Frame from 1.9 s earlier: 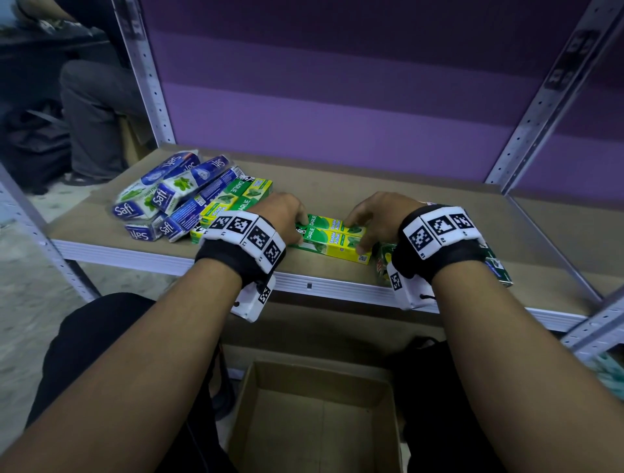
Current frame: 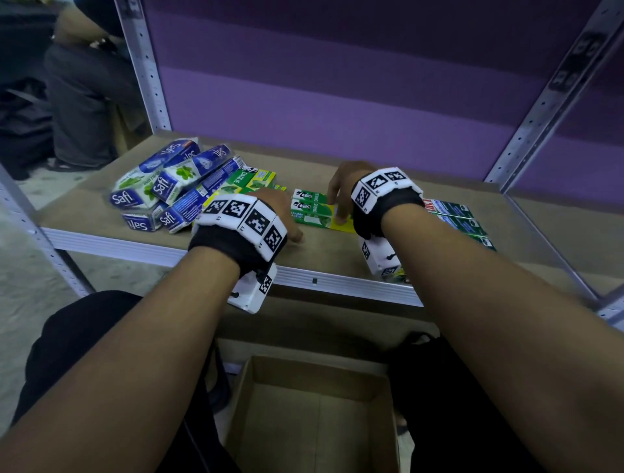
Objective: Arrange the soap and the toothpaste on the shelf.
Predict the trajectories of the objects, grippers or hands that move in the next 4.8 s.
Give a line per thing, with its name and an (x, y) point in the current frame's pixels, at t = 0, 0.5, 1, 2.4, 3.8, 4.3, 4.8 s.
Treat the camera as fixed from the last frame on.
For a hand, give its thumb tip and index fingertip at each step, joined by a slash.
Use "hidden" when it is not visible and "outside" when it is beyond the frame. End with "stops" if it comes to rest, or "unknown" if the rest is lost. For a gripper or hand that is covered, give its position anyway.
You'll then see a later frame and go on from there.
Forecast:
pair of green-yellow Darlie toothpaste boxes: (324, 211) (328, 200) (331, 190) (317, 170) stops
green-yellow Darlie toothpaste box: (260, 181) (260, 181) (260, 181) (260, 181) (251, 207) (249, 198) (273, 174)
green-yellow Darlie toothpaste box: (238, 181) (238, 181) (238, 181) hidden (219, 188) (220, 189) (227, 183)

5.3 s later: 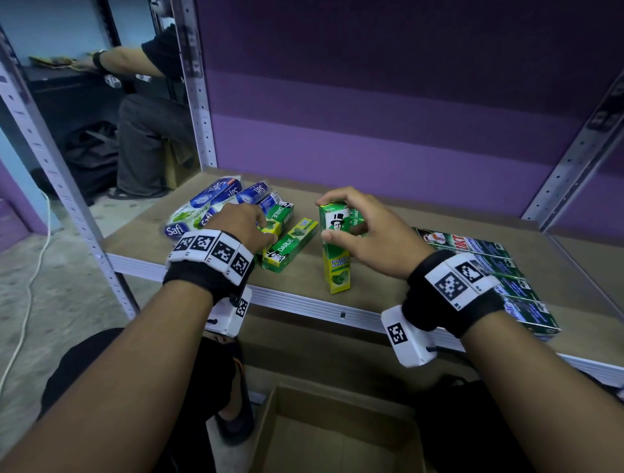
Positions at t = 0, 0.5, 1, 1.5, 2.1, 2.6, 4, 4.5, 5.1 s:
green-yellow Darlie toothpaste box: (335, 248) (343, 241) (349, 213) (346, 233) (355, 236) (377, 234) stops
green-yellow Darlie toothpaste box: (275, 222) (283, 225) (301, 206) (293, 197) (295, 194) (362, 196) (403, 216) (392, 235) (384, 245)
left hand: (277, 237)/(264, 226) (279, 238)/(275, 225) (293, 226)/(288, 220) (293, 221)/(292, 213) (294, 218)/(294, 211) (323, 226)/(324, 212) (340, 191)/(334, 185) (331, 233)/(333, 218) (330, 248)/(324, 241)
right hand: (323, 233)/(320, 204) (336, 238)/(340, 185) (356, 227)/(341, 195) (357, 238)/(343, 221) (371, 237)/(369, 225) (377, 193)/(374, 197) (369, 275)/(370, 260) (399, 253)/(405, 237) (401, 254)/(410, 250)

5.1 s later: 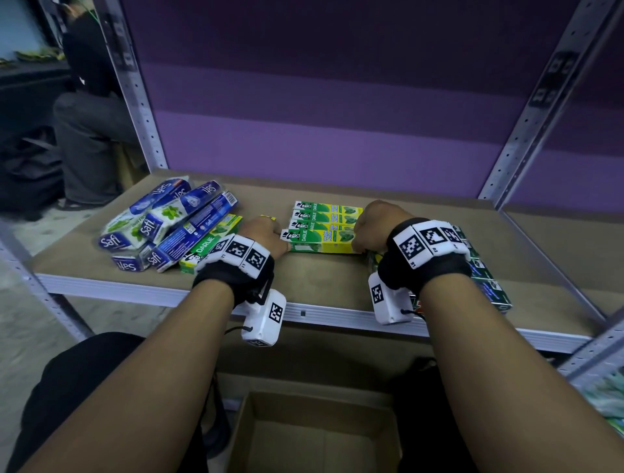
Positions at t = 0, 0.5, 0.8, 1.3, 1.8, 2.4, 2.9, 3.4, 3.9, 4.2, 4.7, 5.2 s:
green-yellow Darlie toothpaste box: (321, 240) (322, 244) (324, 244) (324, 246) (296, 257) stops
green-yellow Darlie toothpaste box: (235, 252) (235, 252) (235, 252) (235, 252) (235, 252) (233, 248) (249, 252) (261, 248) (275, 236) (290, 241) (282, 234) (301, 243)
green-yellow Darlie toothpaste box: (212, 242) (212, 242) (212, 242) (212, 242) (214, 241) (216, 241) (222, 233) (227, 238) (232, 236) (243, 243) (246, 241) (239, 212)
left hand: (288, 245)/(282, 237) (282, 238)/(284, 241) (294, 239)/(293, 220) (296, 243)/(295, 229) (233, 225)/(232, 225) (198, 249)/(202, 241) (214, 256)/(215, 247) (233, 259)/(229, 247) (229, 257)/(222, 238) (236, 258)/(233, 241) (238, 259)/(231, 239) (229, 232)/(222, 207)
right hand: (359, 245)/(367, 240) (353, 248)/(359, 239) (358, 248)/(368, 249) (352, 245)/(354, 241) (296, 240)/(295, 233) (237, 266)/(225, 242) (246, 283)/(252, 260) (282, 259)/(271, 248) (291, 210)/(289, 193) (290, 204)/(292, 183) (279, 245)/(290, 219) (320, 253)/(299, 225)

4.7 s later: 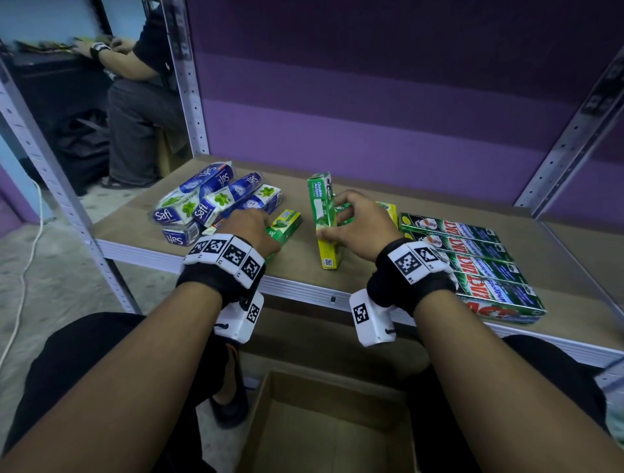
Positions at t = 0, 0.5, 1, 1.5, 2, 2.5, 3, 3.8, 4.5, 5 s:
pair of green-yellow Darlie toothpaste boxes: (375, 209) (375, 209) (375, 209) (375, 209) (375, 209) (375, 209) (375, 209) (375, 209) (375, 209) (361, 206)
green-yellow Darlie toothpaste box: (325, 220) (339, 232) (343, 248) (345, 246) (358, 250) stops
green-yellow Darlie toothpaste box: (282, 227) (278, 199) (290, 205) (293, 207) (331, 214) (368, 221) (373, 227) (355, 275) (355, 277) (359, 278)
left hand: (276, 242)/(269, 223) (270, 216)/(265, 193) (277, 219)/(278, 195) (278, 222)/(281, 197) (311, 224)/(323, 201) (347, 215)/(349, 201) (340, 246)/(356, 210) (328, 284)/(334, 258) (325, 278)/(328, 257) (328, 279)/(327, 261)
right hand: (317, 232)/(329, 208) (354, 244)/(335, 215) (365, 254)/(342, 239) (363, 256)/(349, 238) (352, 241)/(354, 200) (394, 243)/(398, 223) (404, 258)/(398, 220) (387, 290)/(382, 263) (381, 242)/(376, 236) (379, 215)/(383, 201)

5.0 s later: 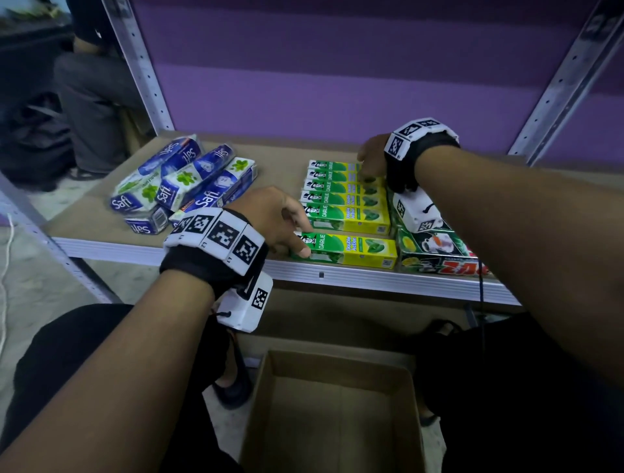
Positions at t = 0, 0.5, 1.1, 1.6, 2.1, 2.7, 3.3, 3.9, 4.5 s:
pair of green-yellow Darlie toothpaste boxes: (343, 171) (340, 171) (337, 178) (338, 181) stops
green-yellow Darlie toothpaste box: (343, 187) (341, 186) (341, 194) (342, 198) stops
green-yellow Darlie toothpaste box: (343, 199) (340, 198) (342, 206) (343, 212) (339, 216) stops
green-yellow Darlie toothpaste box: (345, 217) (343, 217) (344, 224) (344, 227) (337, 231) stops
blue-white Safi toothpaste box: (194, 176) (194, 176) (194, 176) (194, 176) (194, 176) (194, 176) (194, 176) (194, 176) (180, 176)
left hand: (312, 255)/(310, 235) (313, 253)/(308, 231) (312, 254)/(301, 231) (311, 256)/(297, 229) (321, 241)/(305, 203) (323, 226)/(307, 206) (318, 192)/(308, 194) (310, 190)/(305, 188) (256, 159)/(262, 157)
right hand: (365, 178)/(368, 163) (356, 181)/(361, 172) (349, 186)/(354, 181) (351, 189)/(359, 181) (379, 212)/(368, 197) (388, 234)/(381, 205) (386, 234)/(378, 206) (386, 235)/(375, 208) (341, 195)/(336, 189)

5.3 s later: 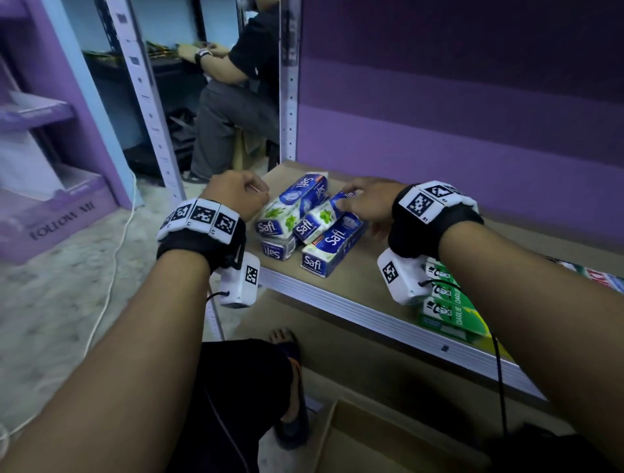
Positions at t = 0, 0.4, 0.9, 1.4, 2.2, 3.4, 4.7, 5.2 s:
blue-white Safi toothpaste box: (293, 204) (293, 203) (282, 196) (270, 202) (247, 226) stops
blue-white Safi toothpaste box: (280, 245) (280, 245) (280, 245) (280, 245) (304, 206) (288, 185) (261, 195) (261, 195)
blue-white Safi toothpaste box: (323, 216) (313, 222) (320, 223) (325, 215) (367, 219) (364, 217) (446, 184) (451, 190)
blue-white Safi toothpaste box: (333, 243) (333, 243) (333, 243) (333, 243) (333, 243) (333, 243) (362, 232) (381, 232)
left hand: (267, 193)/(268, 193) (296, 209)/(279, 202) (271, 206)/(260, 191) (265, 216)/(256, 208) (300, 221)/(297, 196) (291, 181)/(287, 164) (335, 219)/(353, 215) (357, 217)/(375, 213)
right hand: (334, 201)/(341, 192) (313, 203)/(319, 204) (314, 216)/(320, 210) (325, 221)/(324, 208) (373, 233)/(363, 203) (341, 233)/(367, 205) (442, 205)/(433, 166) (446, 209)/(435, 173)

